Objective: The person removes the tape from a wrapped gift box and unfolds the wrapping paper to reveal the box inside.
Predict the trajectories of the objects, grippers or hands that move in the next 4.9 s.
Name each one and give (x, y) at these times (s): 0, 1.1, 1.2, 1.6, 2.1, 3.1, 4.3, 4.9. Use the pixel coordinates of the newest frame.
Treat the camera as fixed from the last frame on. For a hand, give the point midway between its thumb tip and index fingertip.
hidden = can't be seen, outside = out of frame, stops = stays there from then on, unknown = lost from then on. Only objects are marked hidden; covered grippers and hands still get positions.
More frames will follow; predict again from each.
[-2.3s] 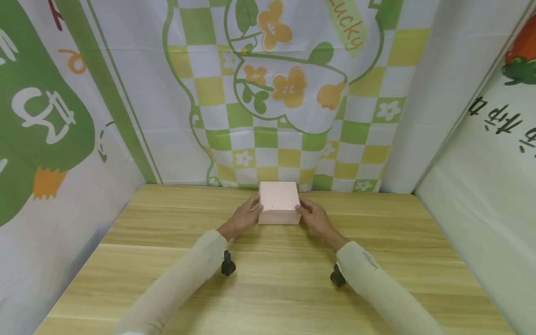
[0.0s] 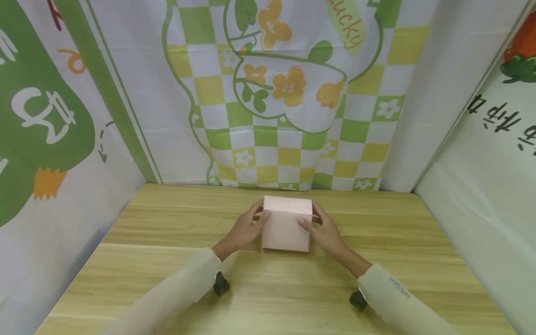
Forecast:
left hand: (273, 205) (272, 214) (271, 213) (273, 223) (278, 229) (283, 230) (283, 230) (277, 225)
right hand: (306, 209) (307, 213) (308, 211) (307, 220) (302, 225) (302, 221) (317, 218) (308, 219)

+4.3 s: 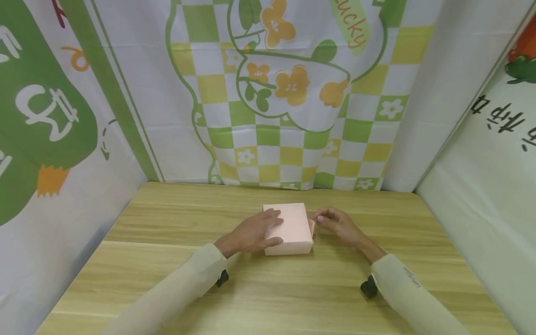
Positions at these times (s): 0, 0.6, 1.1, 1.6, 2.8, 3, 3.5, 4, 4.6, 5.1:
right hand: (319, 217) (310, 219) (304, 219) (306, 225) (307, 220) (305, 222) (305, 223) (305, 224) (316, 222) (313, 222)

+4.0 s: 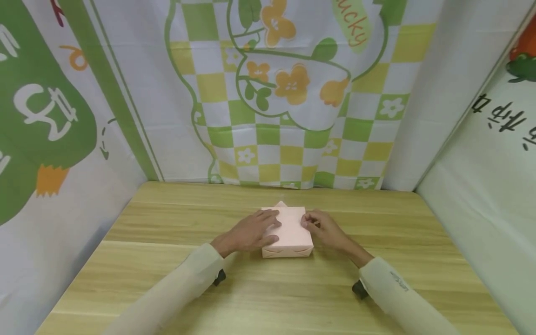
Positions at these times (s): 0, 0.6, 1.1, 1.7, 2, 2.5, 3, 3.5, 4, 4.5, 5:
right hand: (306, 224) (316, 222) (313, 221) (312, 214) (305, 223) (306, 224) (307, 224) (309, 222) (309, 222) (315, 222) (319, 222)

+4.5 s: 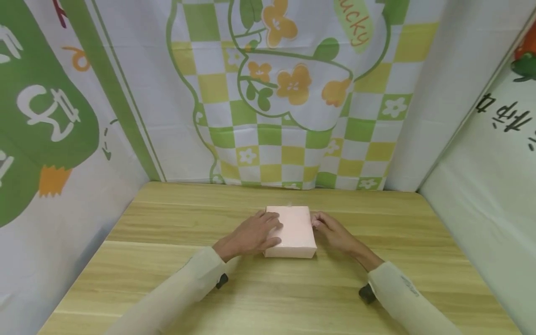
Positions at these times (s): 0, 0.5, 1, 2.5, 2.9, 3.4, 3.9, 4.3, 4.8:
pink wrapping paper with white underside: (291, 231) (290, 231) (290, 231) (289, 228) (288, 230) (289, 233) (291, 255) (293, 256) (290, 248)
left hand: (284, 232) (284, 232) (281, 230) (269, 249) (273, 238) (271, 244) (268, 255) (270, 249) (270, 239)
right hand: (317, 223) (320, 223) (319, 218) (317, 248) (314, 236) (319, 242) (315, 248) (314, 244) (315, 237)

